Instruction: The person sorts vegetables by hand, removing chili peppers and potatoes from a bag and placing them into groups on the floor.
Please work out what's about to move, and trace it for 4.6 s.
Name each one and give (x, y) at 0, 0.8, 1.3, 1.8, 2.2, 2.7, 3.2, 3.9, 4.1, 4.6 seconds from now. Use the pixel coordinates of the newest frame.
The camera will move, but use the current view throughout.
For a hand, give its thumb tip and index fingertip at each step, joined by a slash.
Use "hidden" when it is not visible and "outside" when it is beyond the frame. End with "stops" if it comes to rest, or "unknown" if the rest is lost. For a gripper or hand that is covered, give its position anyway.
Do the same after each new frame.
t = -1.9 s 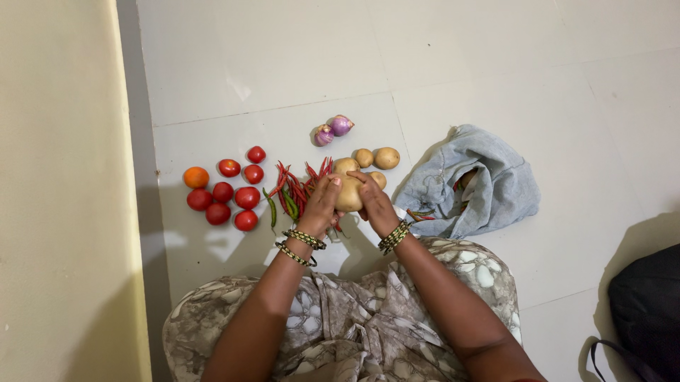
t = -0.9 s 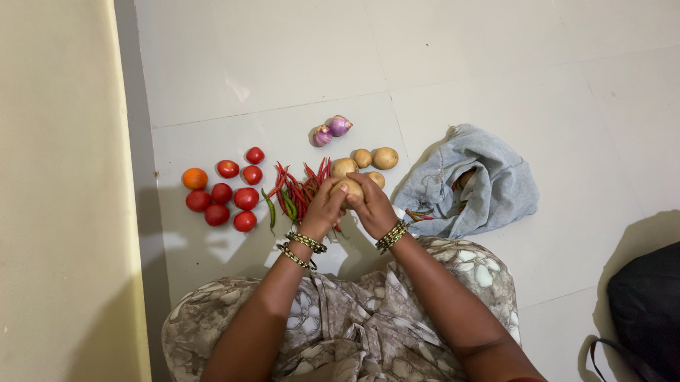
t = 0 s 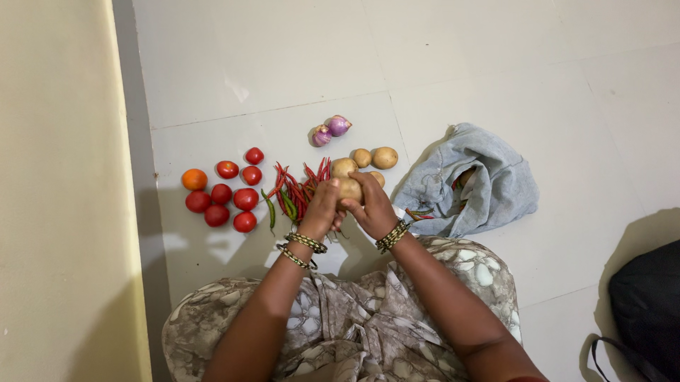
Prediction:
large round potato: (348, 192) (349, 191) (371, 147) (371, 137) (378, 137) stops
left hand: (337, 183)/(340, 188) (348, 199)/(343, 175) (347, 194)/(340, 179) (350, 202)/(343, 185) (342, 212)/(335, 196) (341, 218)/(332, 200) (412, 173)/(400, 128) (548, 127)/outside (630, 153)/outside (391, 184)/(387, 171)
right hand: (344, 199)/(353, 175) (352, 192)/(350, 176) (362, 151)/(382, 133) (374, 142)/(386, 125) (449, 181)/(451, 180) (447, 179)/(446, 168) (442, 180)/(454, 165) (452, 193)/(458, 181) (446, 196)/(465, 182) (446, 178)/(451, 175)

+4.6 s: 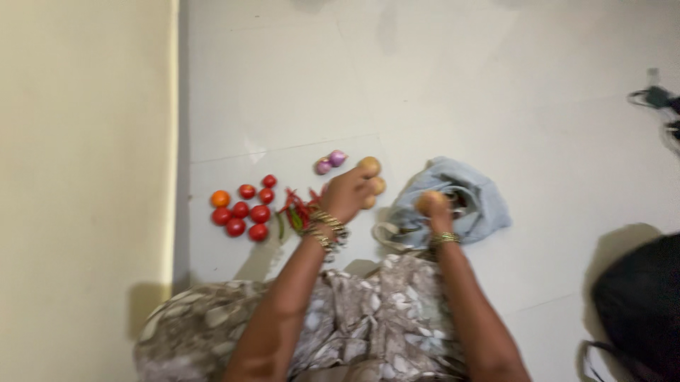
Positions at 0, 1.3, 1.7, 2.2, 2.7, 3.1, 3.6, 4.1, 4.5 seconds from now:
medium oval potato: (430, 202) (334, 210) (341, 213) (341, 215) (334, 214) (339, 219) (327, 217) (342, 232) (342, 224)
left hand: (373, 183)/(370, 175) (328, 199)/(333, 208) (342, 209)/(339, 202) (337, 207)/(336, 207) (334, 207)/(334, 206) (344, 216)/(336, 208) (329, 214)/(325, 210) (339, 222)/(343, 232) (346, 221)/(345, 217)
right hand: (426, 192)/(432, 191) (332, 216)/(336, 196) (356, 201)/(341, 211) (346, 211)/(343, 204) (348, 211)/(338, 208) (350, 210)/(340, 217) (329, 196)/(328, 210) (345, 223)/(343, 221) (353, 216)/(346, 220)

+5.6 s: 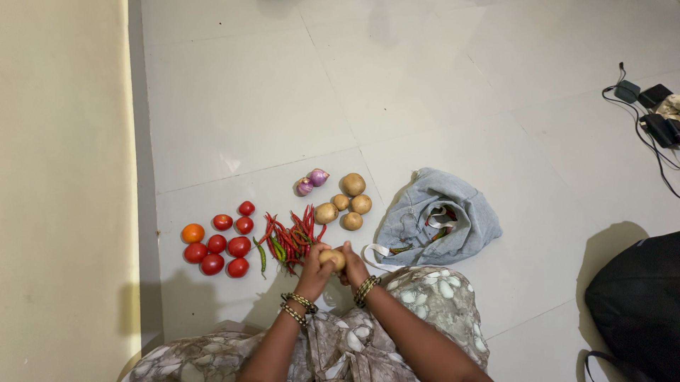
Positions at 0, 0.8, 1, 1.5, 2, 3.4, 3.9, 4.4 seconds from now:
left hand: (333, 260)/(329, 249) (316, 248)/(322, 260) (320, 249)/(326, 253) (333, 256)/(329, 246) (317, 246)/(322, 254) (324, 248)/(324, 245) (332, 252)/(330, 243) (335, 254)/(330, 242)
right hand: (348, 242)/(333, 255) (323, 269)/(329, 243) (331, 255)/(329, 244) (345, 242)/(336, 251) (325, 263)/(325, 243) (326, 266)/(326, 243) (343, 243)/(332, 247) (341, 243)/(334, 251)

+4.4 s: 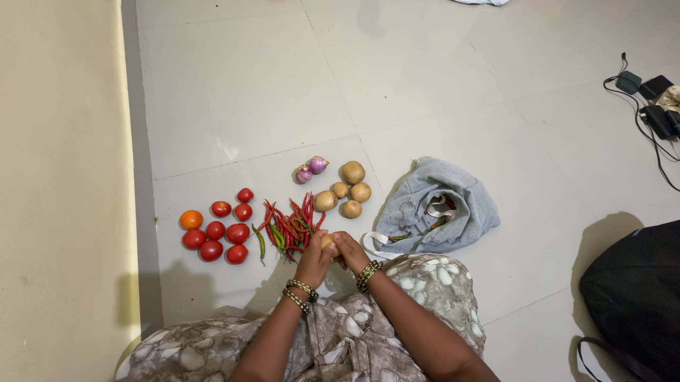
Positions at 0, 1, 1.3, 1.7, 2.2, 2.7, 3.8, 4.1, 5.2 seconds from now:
left hand: (331, 244)/(326, 232) (340, 258)/(337, 238) (327, 239)/(322, 231) (332, 246)/(327, 232) (330, 242)/(325, 232) (319, 235)/(322, 236) (313, 233)/(322, 245) (327, 241)/(326, 237) (337, 242)/(333, 229)
right hand: (338, 233)/(331, 241) (347, 227)/(339, 248) (337, 232)/(326, 236) (343, 229)/(333, 245) (336, 235)/(330, 236) (326, 251)/(328, 227) (322, 254)/(322, 232) (342, 231)/(330, 236) (350, 227)/(340, 233)

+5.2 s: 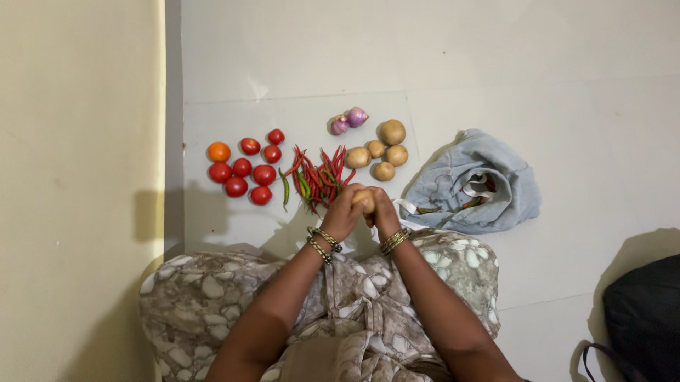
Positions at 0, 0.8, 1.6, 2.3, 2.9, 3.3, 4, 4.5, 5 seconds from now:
left hand: (364, 202)/(362, 189) (346, 185)/(348, 189) (356, 191)/(352, 187) (366, 200)/(363, 188) (352, 187)/(354, 187) (367, 198)/(365, 188) (343, 178)/(349, 185) (354, 187)/(352, 182) (369, 203)/(361, 188)
right hand: (379, 190)/(365, 194) (349, 207)/(353, 182) (363, 195)/(360, 188) (384, 182)/(369, 189) (358, 199)/(360, 178) (384, 181)/(367, 189) (351, 206)/(361, 184) (362, 196)/(365, 181) (372, 186)/(363, 197)

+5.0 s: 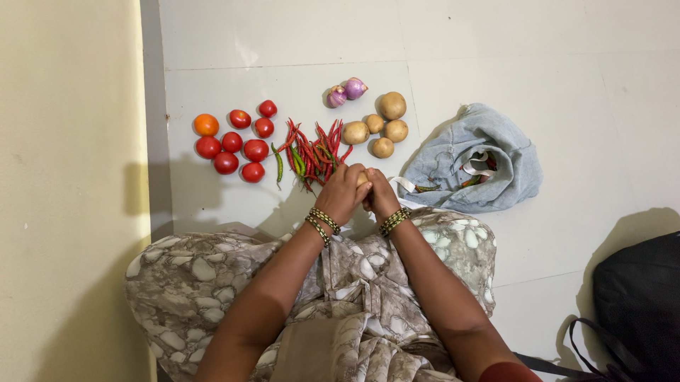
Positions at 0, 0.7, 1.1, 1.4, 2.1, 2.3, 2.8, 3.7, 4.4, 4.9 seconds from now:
left hand: (370, 185)/(362, 169) (348, 164)/(352, 167) (369, 180)/(363, 163) (370, 185)/(365, 164) (349, 164)/(352, 170) (361, 177)/(357, 168) (365, 181)/(359, 168) (359, 172)/(351, 171) (355, 171)/(351, 168) (365, 178)/(360, 172)
right hand: (373, 168)/(363, 179) (352, 185)/(361, 161) (384, 164)/(365, 171) (385, 164)/(367, 178) (352, 186)/(357, 162) (369, 172)/(362, 169) (376, 167)/(362, 177) (369, 172)/(356, 169) (358, 177)/(357, 164) (369, 188)/(370, 170)

